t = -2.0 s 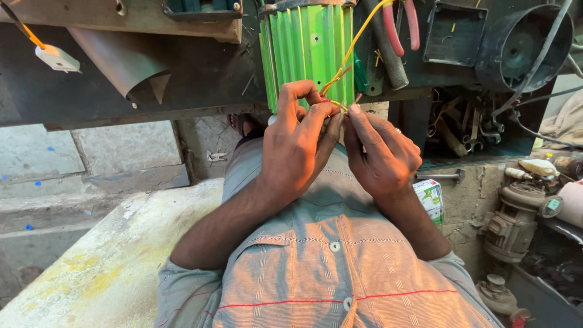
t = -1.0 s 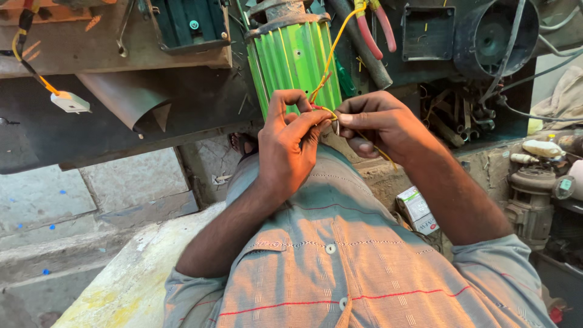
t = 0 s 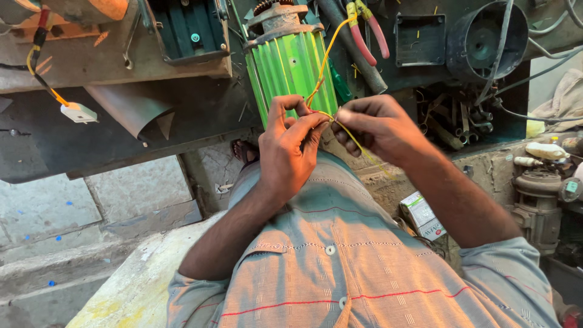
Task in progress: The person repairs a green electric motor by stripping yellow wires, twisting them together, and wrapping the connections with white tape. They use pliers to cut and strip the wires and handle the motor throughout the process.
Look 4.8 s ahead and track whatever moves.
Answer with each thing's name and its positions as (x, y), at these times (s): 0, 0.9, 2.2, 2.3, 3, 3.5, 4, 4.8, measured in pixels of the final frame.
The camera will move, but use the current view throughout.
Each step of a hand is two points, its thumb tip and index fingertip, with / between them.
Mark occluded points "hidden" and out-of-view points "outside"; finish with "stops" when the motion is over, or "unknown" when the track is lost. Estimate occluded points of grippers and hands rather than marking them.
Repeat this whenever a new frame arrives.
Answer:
yellow wire: (351, 137) (336, 119) (337, 114) (337, 114) (335, 115) (359, 134) (343, 107) (350, 108)
right hand: (343, 110)/(333, 121) (339, 130)/(335, 127) (350, 125)/(347, 103) (353, 119)/(344, 102) (337, 121)/(346, 113) (340, 112)/(338, 120) (356, 123)/(346, 109) (344, 124)/(346, 86)

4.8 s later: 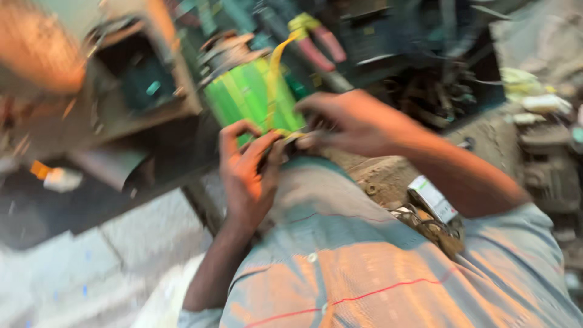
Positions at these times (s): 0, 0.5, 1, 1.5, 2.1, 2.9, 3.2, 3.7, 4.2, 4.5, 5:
yellow wire: (293, 137) (285, 151) (258, 171) (276, 181) stops
yellow wire with bent tip: (273, 73) (273, 73) (270, 87) (269, 91) (269, 92) (270, 98) (271, 98) (271, 98) (272, 92) (271, 92) (269, 85)
left hand: (280, 148)/(275, 135) (239, 164)/(244, 128) (245, 163)/(252, 142) (254, 138)/(252, 134) (256, 143)/(254, 134) (260, 150)/(260, 141) (257, 152)/(260, 141) (264, 153)/(264, 140) stops
right hand: (304, 147)/(300, 112) (289, 155)/(279, 122) (286, 140)/(255, 145) (279, 106)/(251, 113) (279, 138)/(266, 136) (283, 140)/(268, 150) (272, 139)/(260, 147) (275, 141)/(263, 144) (277, 141)/(279, 133) (285, 130)/(278, 120) (294, 149)/(275, 137)

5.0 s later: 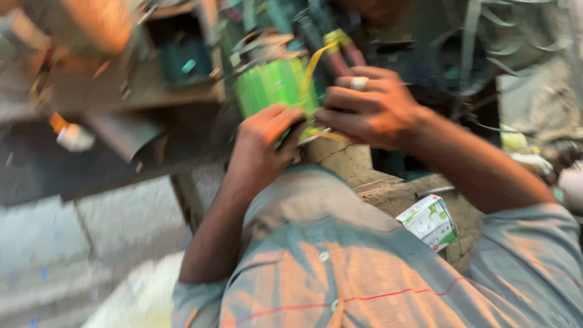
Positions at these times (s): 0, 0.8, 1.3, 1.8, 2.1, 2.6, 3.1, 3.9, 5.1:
yellow wire with bent tip: (311, 69) (314, 52) (310, 50) (313, 52) (311, 52) (308, 52) (313, 50) (313, 53) (310, 54)
left hand: (301, 130)/(300, 117) (293, 117)/(291, 105) (291, 117)/(291, 105) (289, 118)/(286, 107) (289, 118)/(288, 108) (290, 118)/(289, 108) (288, 116)/(288, 106) (289, 120)/(290, 108) (291, 121)/(292, 107)
right hand: (329, 131)/(315, 116) (313, 113)/(318, 105) (312, 131)/(300, 87) (323, 121)/(303, 115) (313, 112)/(314, 109) (317, 120)/(308, 93) (319, 114)/(311, 100) (323, 119)/(306, 109) (315, 120)/(305, 106)

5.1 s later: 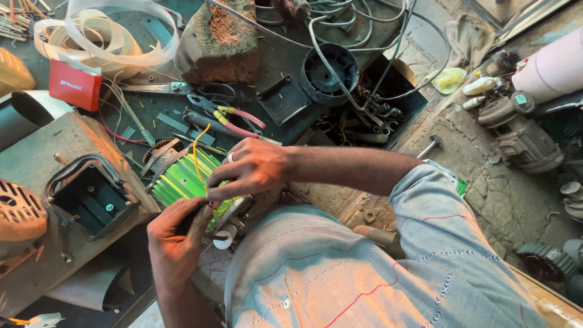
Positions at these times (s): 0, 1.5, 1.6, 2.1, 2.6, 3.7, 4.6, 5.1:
yellow wire: (269, 196) (269, 196) (269, 196) (269, 196) (269, 196) (269, 196) (269, 196) (236, 220)
yellow wire with bent tip: (195, 155) (194, 155) (192, 155) (199, 153) (209, 165) (229, 183) (211, 167) (209, 169)
left hand: (210, 208)/(206, 197) (211, 207)/(208, 199) (210, 207)/(208, 199) (213, 200)/(208, 190) (202, 210)/(172, 203) (204, 212)/(202, 191) (203, 197)/(206, 196) (206, 198)/(205, 199)
right hand: (230, 196)/(211, 193) (221, 181)/(213, 175) (227, 190)/(210, 189) (214, 187)/(228, 190) (250, 171)/(250, 175) (248, 179)/(223, 185) (220, 185)/(213, 194) (237, 237)/(247, 230)

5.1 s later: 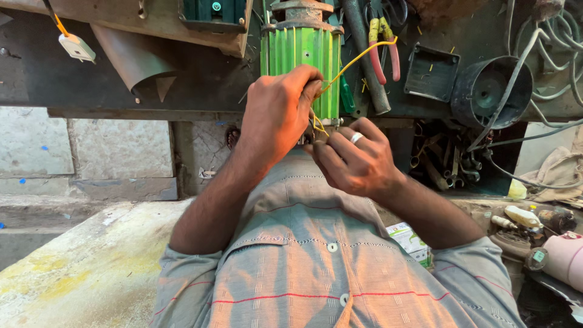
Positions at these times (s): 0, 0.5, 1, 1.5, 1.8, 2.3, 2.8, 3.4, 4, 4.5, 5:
yellow wire: (322, 129) (367, 147) stops
yellow wire with bent tip: (357, 58) (341, 49) (345, 84) (346, 56) (332, 99) (332, 99) (335, 101) (335, 105) (337, 110) (339, 109) (339, 105)
white cylindrical capacitor: (289, 135) (289, 135) (289, 135) (289, 135) (289, 135) (289, 135) (289, 135) (277, 132) (276, 139) (246, 56) (317, 65)
left hand: (322, 83)/(319, 82) (321, 84)/(317, 76) (319, 89)/(315, 62) (325, 95)/(323, 64) (331, 101)/(329, 70) (309, 102)/(300, 89) (273, 163)/(267, 134) (284, 155)/(265, 124) (289, 144)/(267, 128) (268, 100)/(265, 88) (289, 101)/(321, 81)
right hand: (309, 144)/(326, 148) (346, 81)/(344, 64) (343, 101)/(332, 68) (337, 98)/(337, 84) (338, 97)/(343, 87) (337, 95)/(340, 86) (340, 98)/(343, 89) (341, 105)/(343, 97) (342, 109)/(341, 101) (343, 111)/(345, 101) (343, 106)/(344, 93)

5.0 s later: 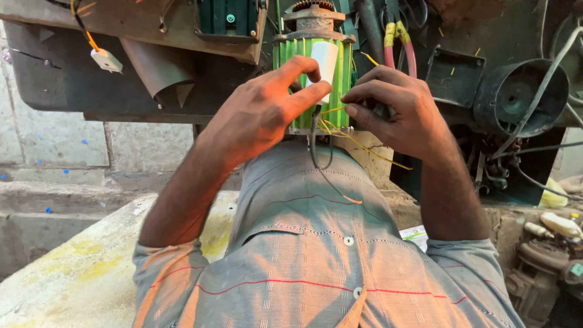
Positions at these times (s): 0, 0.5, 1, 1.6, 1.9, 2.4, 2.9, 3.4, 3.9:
yellow wire with bent tip: (343, 108) (339, 101) (394, 75) (395, 73) (395, 65) (375, 67) (346, 69) (351, 72) (352, 69)
white cylindrical capacitor: (322, 69) (307, 67) (309, 57) (329, 80) (324, 80) (328, 84) (331, 77) (325, 65) (325, 58)
left hand: (294, 103)/(325, 83) (311, 189)/(319, 163) (334, 110)/(337, 96) (328, 105)/(326, 96) (327, 117)/(325, 107) (326, 120)/(325, 109) (319, 112)/(314, 108) (312, 110)/(310, 108) (309, 101)/(327, 75)
right hand: (348, 109)/(348, 96) (341, 106)/(341, 91) (360, 111)/(354, 101) (361, 110)/(352, 102) (365, 108)/(351, 97) (358, 92)/(347, 89) (336, 99)/(336, 96) (336, 102)/(337, 99) (336, 94)/(338, 97)

